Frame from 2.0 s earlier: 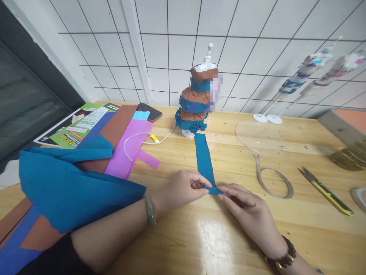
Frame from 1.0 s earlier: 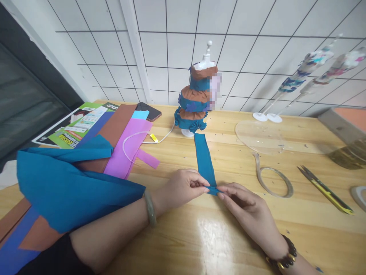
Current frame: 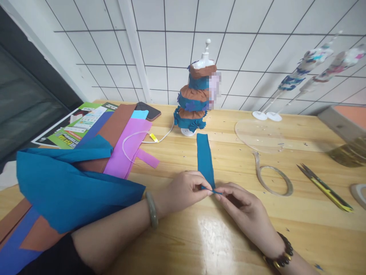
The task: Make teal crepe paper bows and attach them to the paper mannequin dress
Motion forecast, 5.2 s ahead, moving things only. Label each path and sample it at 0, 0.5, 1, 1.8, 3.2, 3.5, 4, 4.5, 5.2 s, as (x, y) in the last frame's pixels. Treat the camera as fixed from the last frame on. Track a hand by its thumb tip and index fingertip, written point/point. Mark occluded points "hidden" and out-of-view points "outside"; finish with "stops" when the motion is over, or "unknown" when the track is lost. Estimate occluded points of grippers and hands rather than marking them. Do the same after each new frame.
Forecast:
left hand: (211, 191)/(214, 194) (209, 188)/(209, 187) (207, 187)/(210, 187) (211, 193)/(209, 189) (205, 191)/(210, 186) (206, 189)/(209, 185) (207, 190)/(212, 184) (208, 189)/(211, 186) (210, 193)/(214, 187)

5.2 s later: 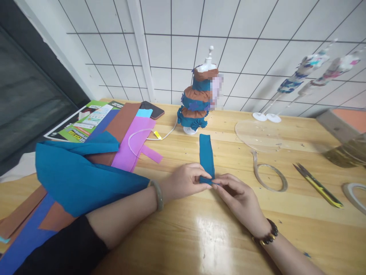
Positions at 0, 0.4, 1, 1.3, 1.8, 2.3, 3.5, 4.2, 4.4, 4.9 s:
left hand: (210, 186)/(213, 180) (208, 184)/(211, 185) (206, 178)/(209, 177) (205, 180)/(209, 179) (205, 181)/(209, 181) (209, 187)/(212, 173) (203, 180)/(209, 184) (207, 183)/(210, 181) stops
right hand: (215, 186)/(211, 184) (215, 187)/(212, 184) (220, 185)/(217, 182) (221, 184)/(217, 181) (219, 185)/(216, 183) (217, 188)/(215, 175) (220, 185)/(215, 185) (217, 187)/(213, 181) stops

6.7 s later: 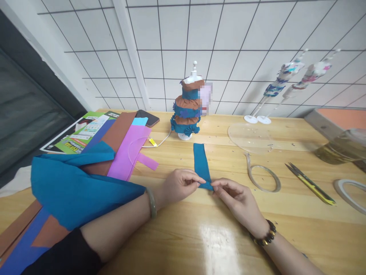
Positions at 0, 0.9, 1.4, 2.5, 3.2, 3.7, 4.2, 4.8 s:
left hand: (198, 183)/(207, 184) (201, 185)/(206, 185) (203, 187)/(209, 186) (203, 185)/(207, 183) (205, 188)/(206, 188) (200, 185)/(205, 183) stops

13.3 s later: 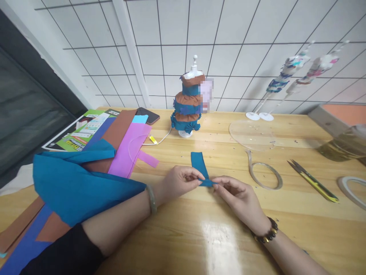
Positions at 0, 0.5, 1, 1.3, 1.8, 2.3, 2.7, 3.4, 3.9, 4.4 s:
left hand: (200, 181)/(205, 181) (197, 181)/(204, 181) (202, 184)/(204, 185) (202, 185)/(206, 179) (204, 187)/(206, 188) (205, 186)/(206, 188) (205, 186)/(205, 184) (202, 184)/(205, 178) (199, 182)/(205, 182) (201, 185)/(207, 182)

